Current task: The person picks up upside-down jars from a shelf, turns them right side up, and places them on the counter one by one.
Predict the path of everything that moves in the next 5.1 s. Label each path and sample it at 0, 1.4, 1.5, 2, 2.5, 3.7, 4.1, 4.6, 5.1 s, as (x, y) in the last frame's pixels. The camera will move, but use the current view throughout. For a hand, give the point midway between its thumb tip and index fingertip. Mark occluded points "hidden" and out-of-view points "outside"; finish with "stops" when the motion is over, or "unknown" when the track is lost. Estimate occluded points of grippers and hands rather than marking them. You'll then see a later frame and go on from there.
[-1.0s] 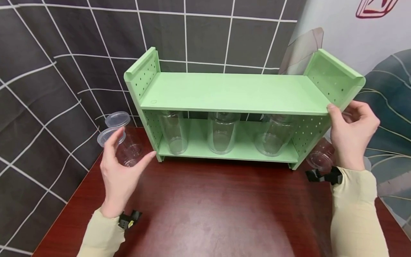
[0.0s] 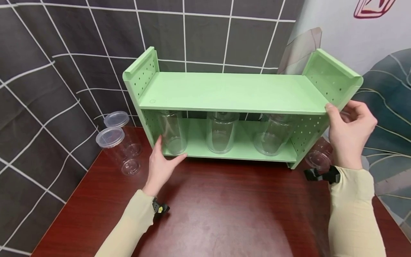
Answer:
narrow clear plastic jar with lid: (173, 132) (167, 137) (166, 138) (161, 147) (174, 150) (215, 171) (219, 182) (223, 182) (232, 179)
left hand: (175, 144) (170, 149) (170, 152) (166, 160) (172, 164) (204, 176) (217, 184) (205, 166) (143, 121)
right hand: (338, 102) (338, 101) (337, 101) (338, 102) (338, 101) (260, 152) (229, 182) (231, 183) (240, 180)

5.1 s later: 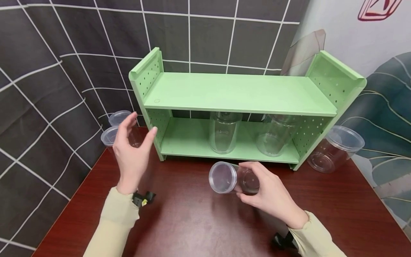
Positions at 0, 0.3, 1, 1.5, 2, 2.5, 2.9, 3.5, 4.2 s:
narrow clear plastic jar with lid: (234, 178) (244, 176) (286, 168) (339, 161) (353, 170) stops
left hand: (148, 121) (144, 105) (144, 96) stops
right hand: (243, 180) (250, 178) (292, 174) (341, 165) (358, 175) (359, 175) (399, 159) (331, 150) (256, 156)

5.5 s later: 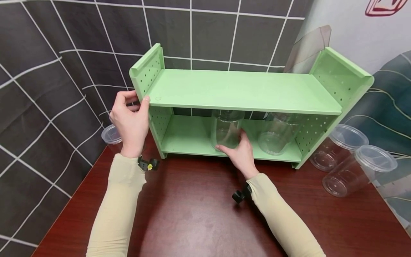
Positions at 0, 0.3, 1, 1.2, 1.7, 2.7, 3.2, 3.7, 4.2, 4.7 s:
medium clear plastic jar with lid: (227, 130) (229, 132) (238, 145) (238, 148) (229, 160) (225, 176) (222, 172) (213, 170) (198, 164) (192, 163)
right hand: (230, 137) (230, 139) (242, 158) (244, 160) (242, 168) (230, 173) (238, 159) (316, 120) (358, 104) (347, 101)

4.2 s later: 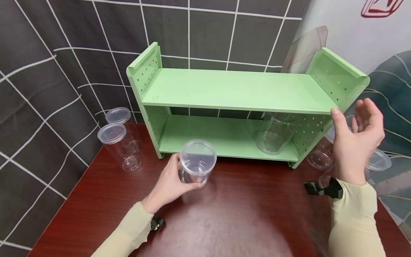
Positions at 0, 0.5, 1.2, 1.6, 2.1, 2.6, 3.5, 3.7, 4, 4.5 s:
left hand: (196, 170) (189, 168) (176, 153) (188, 155) (231, 177) (259, 179) (271, 144) (271, 143) (272, 147) (272, 141)
right hand: (355, 104) (343, 101) stops

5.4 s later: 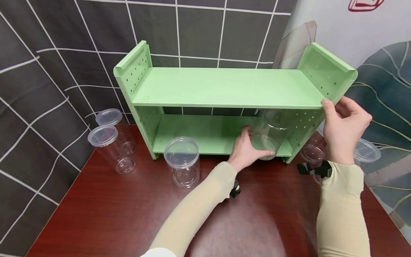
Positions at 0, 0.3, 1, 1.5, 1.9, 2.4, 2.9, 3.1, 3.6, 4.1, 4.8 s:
wide clear plastic jar with lid: (271, 133) (268, 135) (261, 148) (250, 156) (245, 154) (243, 151) (244, 149) (257, 146) (268, 153) (268, 157) (265, 160)
left hand: (267, 139) (265, 142) (259, 157) (252, 165) (248, 164) (246, 161) (243, 157) (236, 153) (226, 150) (185, 133) (137, 115)
right hand: (333, 95) (332, 96) (332, 96) (333, 98) (322, 121) (267, 163) (270, 161) (283, 159) (297, 155) (285, 155) (277, 156)

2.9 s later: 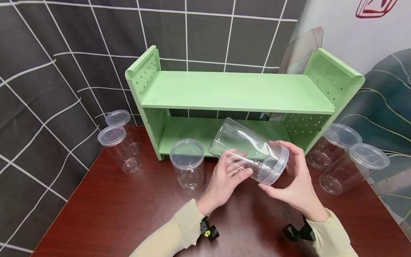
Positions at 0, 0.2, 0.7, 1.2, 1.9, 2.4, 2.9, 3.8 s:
wide clear plastic jar with lid: (249, 151) (262, 149) (272, 157) (273, 161) (270, 164) (265, 167) (260, 170) (258, 170)
left hand: (248, 160) (241, 156) (232, 152) (192, 134) (146, 116) (143, 103) (143, 96) (140, 92)
right hand: (275, 164) (288, 162) (302, 159) (290, 159) (282, 160) (274, 163) (268, 165) (268, 161)

